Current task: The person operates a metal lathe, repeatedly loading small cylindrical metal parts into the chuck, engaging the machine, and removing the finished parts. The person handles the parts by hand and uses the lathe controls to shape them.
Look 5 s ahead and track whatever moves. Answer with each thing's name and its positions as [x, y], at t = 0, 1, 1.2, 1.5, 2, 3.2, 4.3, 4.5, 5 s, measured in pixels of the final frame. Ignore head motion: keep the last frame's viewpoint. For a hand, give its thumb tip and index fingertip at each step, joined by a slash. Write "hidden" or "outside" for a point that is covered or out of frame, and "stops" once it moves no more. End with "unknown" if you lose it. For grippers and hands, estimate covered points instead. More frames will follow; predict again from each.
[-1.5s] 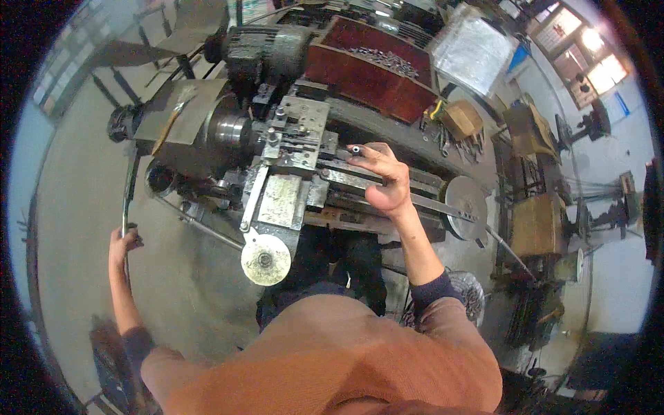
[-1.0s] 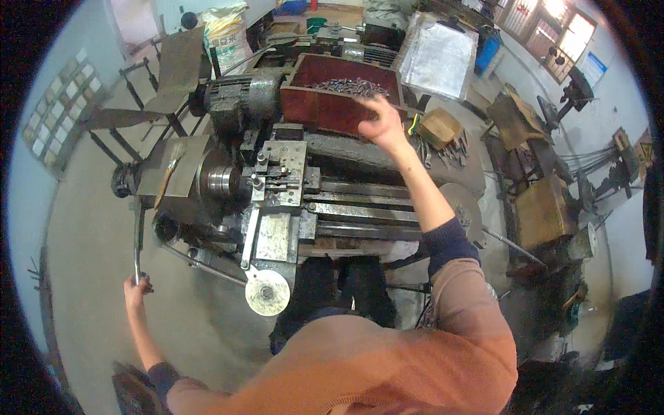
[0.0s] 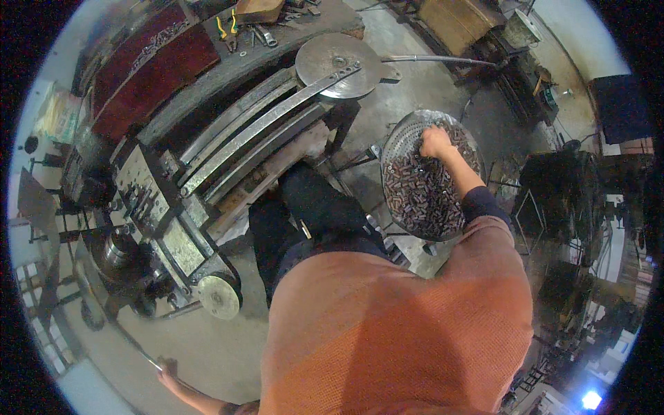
long curved steel clamping lever: [127, 337] [160, 390] [160, 390] [145, 386] [165, 372] [147, 383] stops
small cylindrical metal part: hidden [178, 238] [149, 252] [129, 231] [127, 231] hidden hidden hidden hidden
left hand: [159, 358]/[159, 354] [176, 240]/[180, 245] [152, 265]/[152, 262] [145, 360]/[135, 359] [188, 377]/[188, 381] [179, 312]/[175, 312] [154, 303]/[154, 303] [153, 307]/[154, 306] [161, 318]/[163, 320]
right hand: [424, 150]/[426, 140] [216, 240]/[185, 245] [175, 243]/[156, 254] [138, 229]/[131, 225] [132, 230]/[130, 225] [318, 63]/[307, 53] [425, 109]/[435, 103] [421, 110]/[431, 103] [422, 68]/[432, 64]

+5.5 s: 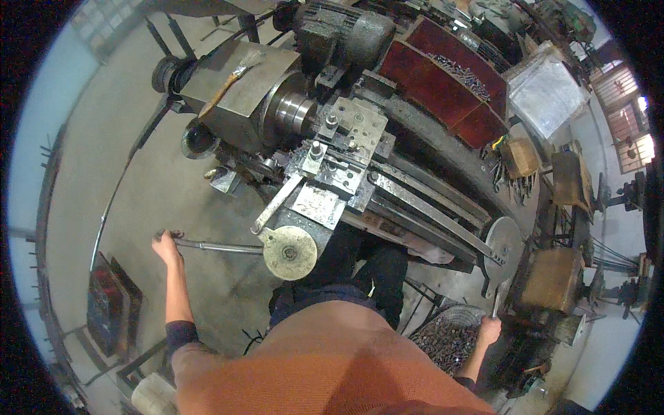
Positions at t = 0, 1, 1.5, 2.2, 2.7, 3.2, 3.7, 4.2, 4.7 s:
long curved steel clamping lever: [122, 176] [122, 176] [122, 176] [122, 176] [150, 188] [132, 206] [132, 206] [150, 188] [125, 168]
small cylindrical metal part: hidden hidden hidden hidden [302, 110] [296, 133] [313, 118] stops
left hand: [167, 230]/[165, 229] [177, 207]/[174, 206] [229, 172]/[225, 176] [160, 160]/[156, 154] [157, 215]/[146, 224] [284, 129]/[302, 138] [202, 136]/[204, 131] [152, 215]/[143, 202] [118, 176]/[117, 172]
right hand: [488, 318]/[492, 322] [518, 292]/[529, 294] [475, 311]/[483, 309] [395, 137]/[392, 114] [308, 120]/[314, 112] [307, 170]/[292, 150] [325, 128]/[322, 119] [318, 124]/[317, 117] [317, 126]/[320, 117]

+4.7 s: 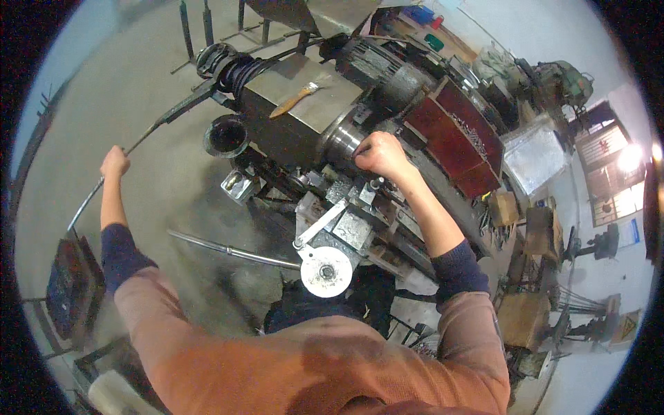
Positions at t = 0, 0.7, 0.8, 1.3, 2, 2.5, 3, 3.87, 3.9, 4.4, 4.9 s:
cross-slide lever with pale disc: [270, 260] [270, 260] [270, 260] [267, 264] [272, 257] [284, 232] [283, 231] [289, 234] stops
lathe carriage with tool holders: [379, 192] [379, 192] [379, 192] [382, 184] [392, 186] [396, 175] stops
left hand: [124, 152]/[123, 147] [218, 176]/[217, 172] [200, 185]/[199, 178] [174, 222]/[170, 227] [170, 202]/[171, 199] [215, 164]/[208, 157] [223, 157]/[219, 152] [235, 175]/[222, 168] [236, 176]/[223, 171] [231, 184]/[227, 174] [134, 149]/[125, 149]
right hand: [363, 160]/[364, 153] [492, 278]/[495, 269] [493, 292]/[497, 287] [477, 330]/[482, 331] [462, 343]/[469, 343] [480, 331]/[485, 335] [461, 342]/[464, 347] [457, 336]/[474, 332] [457, 336]/[473, 331] [479, 312]/[490, 304] [372, 172]/[371, 158]

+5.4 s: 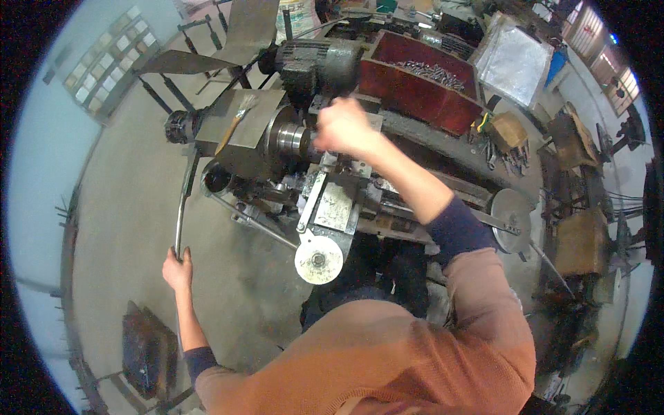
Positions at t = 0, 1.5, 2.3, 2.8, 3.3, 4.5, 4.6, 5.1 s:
long curved steel clamping lever: [182, 213] [174, 225] stops
small cylindrical metal part: hidden hidden hidden hidden hidden [345, 203] [331, 197] [314, 139]
left hand: [189, 248]/[175, 250] [272, 206]/[267, 200] [280, 201]/[275, 200] [278, 200]/[273, 201] [282, 203]/[278, 200] [343, 206]/[341, 207] [324, 199]/[324, 197] [172, 242]/[164, 234]
right hand: [330, 138]/[334, 129] [486, 314]/[492, 310] [483, 298]/[492, 298] [483, 291]/[488, 292] [487, 297]/[492, 296] [364, 224]/[353, 213] [351, 211]/[341, 201] [326, 149]/[321, 142]

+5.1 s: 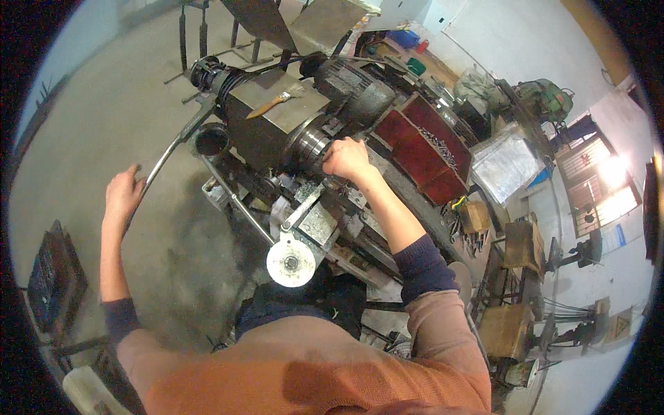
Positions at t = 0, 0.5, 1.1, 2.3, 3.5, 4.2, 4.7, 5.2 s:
long curved steel clamping lever: [158, 168] [138, 151] [135, 142] stops
cross-slide lever with pale disc: [252, 223] [252, 223] [252, 223] [248, 227] [233, 244] [237, 249] stops
carriage feed lever with steel disc: [466, 293] [466, 293] [466, 293] [453, 305] [455, 305] [455, 302] [459, 304] [463, 298]
lathe carriage with tool holders: [342, 187] [342, 187] [342, 187] [355, 176] [346, 182] [337, 185] [340, 187] [347, 187]
left hand: [146, 182]/[140, 170] [112, 180]/[112, 179] [183, 175]/[178, 167] [211, 161]/[209, 159] [161, 201]/[157, 199] [155, 216]/[155, 215] [158, 201]/[152, 196] [212, 189]/[207, 190]
right hand: [332, 168]/[329, 160] [328, 167]/[333, 161] [347, 173]/[344, 157] [443, 350]/[447, 353] [455, 343]/[460, 346] [440, 349]/[445, 356] [469, 332]/[480, 332] [436, 343]/[444, 340]

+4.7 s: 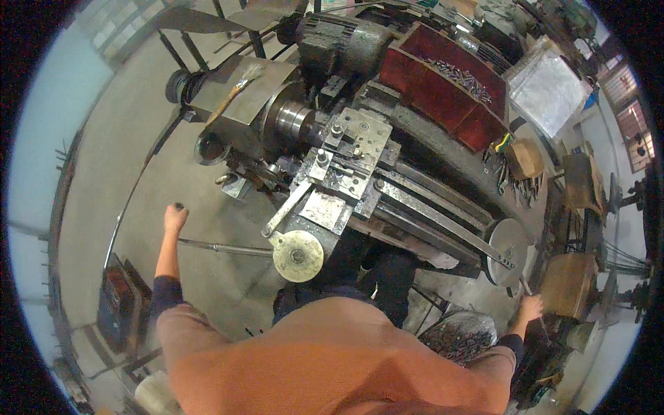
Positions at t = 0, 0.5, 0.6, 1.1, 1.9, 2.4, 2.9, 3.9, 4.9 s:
long curved steel clamping lever: [137, 182] [137, 182] [137, 182] [137, 182] [149, 213] [147, 198] [158, 189] [137, 182] [137, 182]
small cylindrical metal part: hidden hidden hidden hidden [294, 126] [302, 151] [317, 122] hidden hidden
left hand: [185, 212]/[180, 208] [237, 182]/[233, 184] [237, 183]/[233, 181] [187, 169]/[184, 164] [179, 190]/[178, 189] [298, 147]/[303, 159] [154, 191]/[148, 190] [205, 177]/[201, 171] [183, 224]/[181, 228]
right hand: [526, 297]/[538, 297] [488, 314]/[497, 310] [495, 313]/[503, 309] [420, 153]/[418, 130] [313, 143]/[299, 128] [315, 178]/[304, 163] [323, 131]/[325, 125] [389, 141]/[382, 124] [506, 317]/[512, 317]

